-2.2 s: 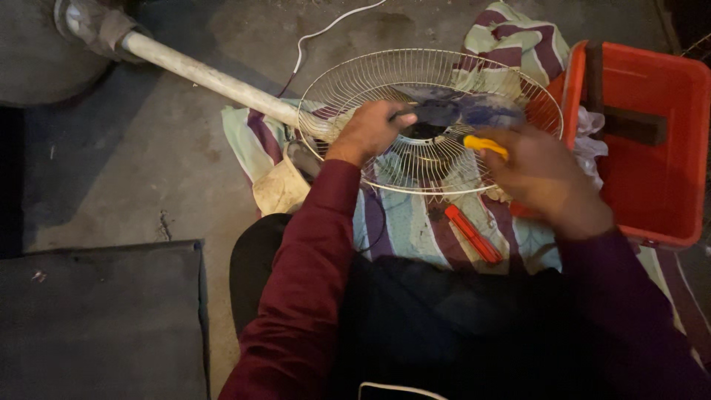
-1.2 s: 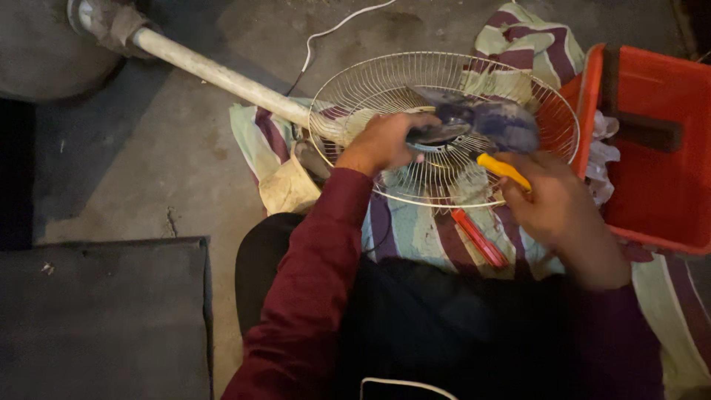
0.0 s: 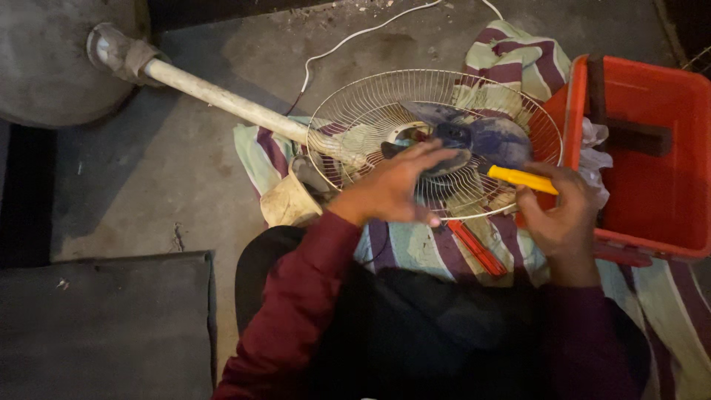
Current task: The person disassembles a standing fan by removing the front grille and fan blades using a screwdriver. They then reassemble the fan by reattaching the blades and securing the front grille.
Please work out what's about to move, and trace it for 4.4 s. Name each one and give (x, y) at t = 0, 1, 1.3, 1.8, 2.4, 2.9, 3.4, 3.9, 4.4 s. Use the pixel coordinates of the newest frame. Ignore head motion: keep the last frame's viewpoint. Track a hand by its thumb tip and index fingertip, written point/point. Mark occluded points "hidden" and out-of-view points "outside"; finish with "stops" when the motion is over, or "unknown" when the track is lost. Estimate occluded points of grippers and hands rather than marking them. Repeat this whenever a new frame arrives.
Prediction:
yellow-handled screwdriver: (510, 176) (544, 160) (573, 167) (609, 193) (537, 189) (470, 172) (474, 175) (466, 164) (466, 157)
white wire fan grille with motor: (434, 144) (439, 136) (435, 123) (434, 141) (434, 100) (414, 90) (433, 119) (432, 126) (430, 132)
blue three-blade fan propeller: (454, 134) (458, 128) (454, 116) (455, 126) (454, 85) (430, 80) (433, 122) (434, 130) (430, 117)
left hand: (434, 228)/(456, 151) (442, 216)/(450, 205) (438, 180)/(441, 168) (432, 159)/(431, 145) (459, 125)/(462, 113) (413, 112)/(404, 104) (418, 103)/(414, 90) (425, 107)/(418, 99) (443, 198)/(458, 203)
right hand: (523, 188)/(530, 167) (555, 172)/(570, 164) (600, 180)/(604, 171) (666, 215)/(654, 209) (571, 193)/(575, 191) (475, 185)/(484, 169) (490, 185)/(495, 175) (485, 166)/(488, 159) (485, 163)/(495, 159)

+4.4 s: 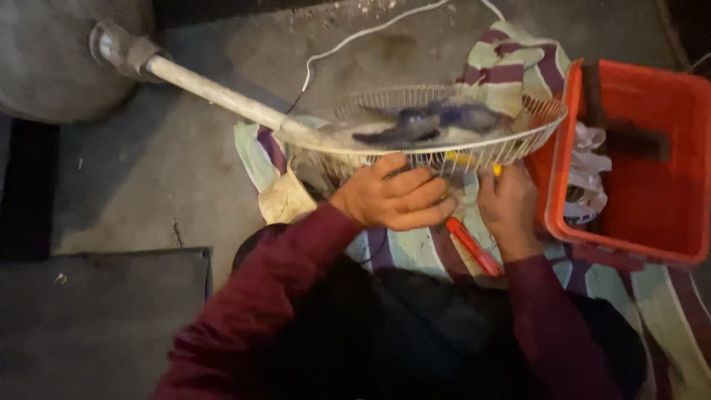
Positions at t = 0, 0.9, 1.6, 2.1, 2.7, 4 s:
yellow-handled screwdriver: (464, 161) (455, 162) (477, 154) (464, 161) (450, 162) (446, 120)
white wire fan grille with motor: (424, 136) (415, 134) (443, 99) (417, 134) (415, 136) (410, 80)
blue three-blade fan propeller: (424, 121) (421, 119) (418, 121) (415, 123) (412, 125) (395, 109)
left hand: (436, 200)/(450, 205) (431, 165)/(412, 168) (434, 196)/(393, 156) (426, 180)/(398, 158) (424, 187)/(396, 188) (388, 178)/(394, 158)
right hand: (483, 167)/(493, 163) (475, 168)/(488, 163) (499, 137)/(520, 158) (466, 158)/(486, 163) (460, 168)/(472, 171) (456, 113)/(473, 114)

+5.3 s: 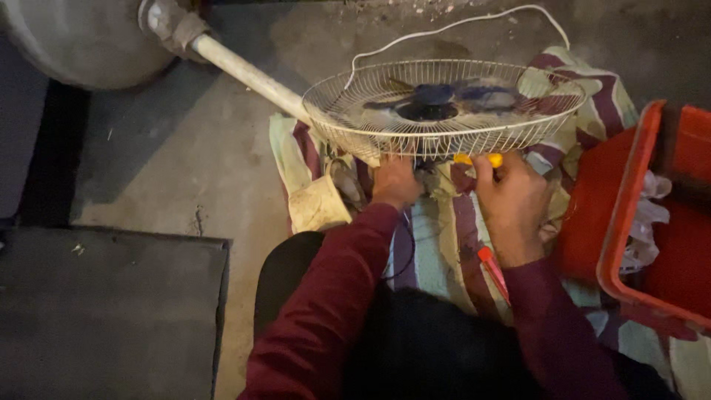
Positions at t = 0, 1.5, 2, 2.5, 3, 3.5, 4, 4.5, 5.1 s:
yellow-handled screwdriver: (467, 159) (622, 254) (497, 197) (477, 223) (479, 219) (485, 224) (473, 241) (474, 236) (496, 221)
white wire fan grille with motor: (442, 110) (446, 136) (450, 136) (463, 149) (463, 149) (463, 149) (463, 149) (463, 149) (461, 155)
blue three-blade fan propeller: (434, 98) (453, 127) (453, 122) (460, 131) (460, 124) (463, 133) (465, 131) (460, 128) (459, 135)
left hand: (417, 180)/(408, 150) (429, 167)/(426, 164) (447, 209)/(444, 190) (473, 178)/(460, 149) (424, 157)/(434, 136) (463, 156)/(447, 116) (458, 174)/(435, 135) (447, 146)/(433, 146) (448, 152)/(430, 130)
right hand: (480, 153)/(496, 161) (675, 254)/(666, 260) (517, 218)/(524, 214) (475, 249)/(489, 249) (484, 247)/(494, 246) (489, 252)/(498, 248) (488, 257)/(493, 246) (489, 256)/(495, 248) (503, 240)/(514, 225)

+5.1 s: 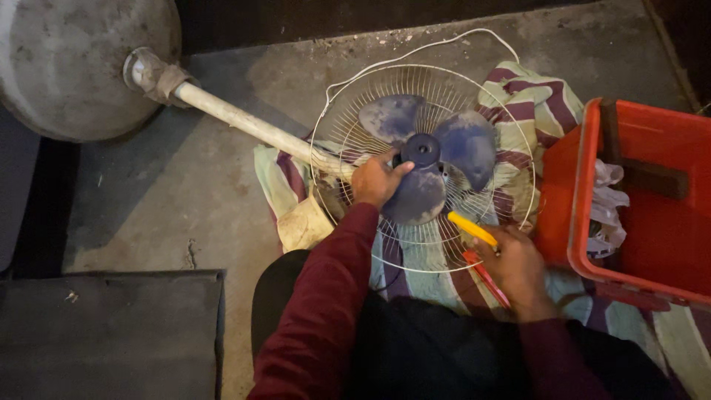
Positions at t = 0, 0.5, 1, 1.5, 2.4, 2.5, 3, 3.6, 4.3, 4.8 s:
yellow-handled screwdriver: (464, 224) (450, 250) (458, 245) (445, 243) (475, 218) (474, 224) (461, 231) (445, 238) (453, 239) (505, 218)
white wire fan grille with motor: (422, 168) (436, 180) (436, 181) (429, 176) (431, 180) (432, 180) (431, 178) (430, 177) (427, 182) (421, 184)
blue three-blade fan propeller: (421, 151) (439, 192) (437, 190) (428, 184) (435, 193) (437, 194) (435, 192) (436, 194) (433, 196) (432, 200)
left hand: (413, 167)/(395, 150) (424, 208)/(413, 189) (419, 203)/(408, 183) (405, 198)/(405, 183) (430, 209)/(412, 197) (431, 208)/(413, 197) (430, 210)/(411, 203) (426, 210)/(412, 194) (427, 211)/(414, 191) (429, 216)/(408, 210)
right hand: (473, 240)/(482, 226) (454, 271)/(464, 269) (463, 266)/(471, 259) (450, 263)/(460, 258) (484, 225)/(494, 210) (475, 232)/(482, 218) (459, 238)/(462, 228) (440, 249)/(450, 239) (448, 252)/(452, 247) (496, 225)/(502, 217)

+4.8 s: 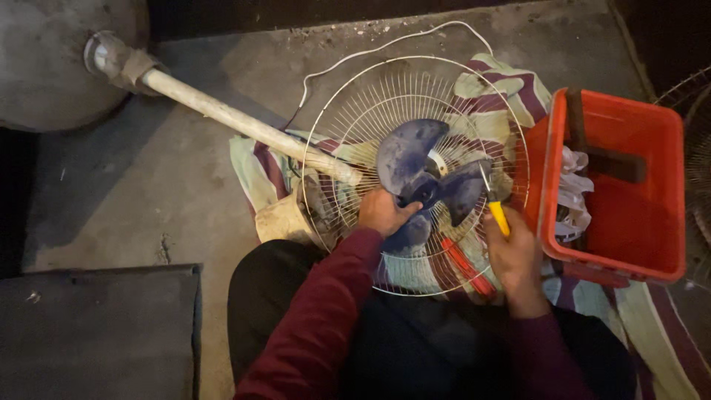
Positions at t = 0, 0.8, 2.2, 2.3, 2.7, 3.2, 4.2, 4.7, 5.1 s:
yellow-handled screwdriver: (495, 209) (456, 223) (456, 206) (457, 206) (458, 215) (466, 188) (434, 176) (433, 188) (436, 194)
white wire fan grille with motor: (414, 176) (417, 171) (418, 172) (417, 173) (418, 171) (414, 171) (408, 159) stops
blue three-blade fan propeller: (423, 192) (423, 187) (420, 178) (420, 179) (420, 177) (416, 174) (412, 162) stops
left hand: (420, 208)/(399, 202) (420, 203)/(400, 189) (413, 186)/(401, 174) (413, 185)/(402, 176) (412, 183)/(400, 171) (407, 174)/(401, 160) (402, 149)/(394, 149) stops
right hand: (487, 216)/(492, 208) (453, 228)/(457, 217) (462, 218)/(464, 201) (462, 220)/(464, 203) (458, 220)/(462, 204) (472, 192)/(483, 175) (437, 193)/(434, 174) (440, 212)/(436, 196) (444, 215)/(440, 207)

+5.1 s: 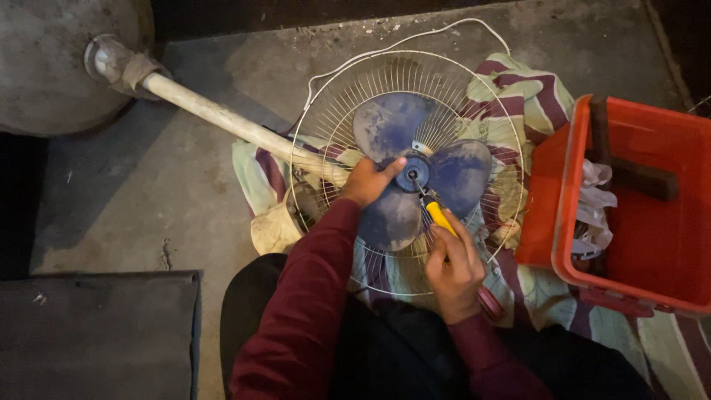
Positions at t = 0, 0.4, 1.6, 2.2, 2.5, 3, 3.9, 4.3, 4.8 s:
yellow-handled screwdriver: (434, 210) (446, 204) (454, 234) (509, 217) (503, 218) (510, 212) (488, 225) (507, 208) (443, 221)
blue three-blade fan propeller: (412, 173) (416, 172) (409, 151) (411, 152) (409, 148) (412, 149) (412, 152) (410, 155) (406, 152)
left hand: (403, 160)/(393, 154) (404, 159)/(403, 149) (398, 196)/(387, 188) (408, 173)/(403, 156) (369, 161)/(348, 135) (415, 204)/(407, 201) (398, 173)/(394, 142) (427, 193)/(417, 160) (400, 178)/(395, 151)
right hand: (442, 233)/(438, 225) (456, 221)/(460, 214) (452, 222)/(459, 209) (530, 204)/(538, 207) (526, 205)/(532, 207) (541, 217)/(540, 213) (506, 215)/(507, 212) (525, 211)/(529, 203) (458, 226)/(462, 216)

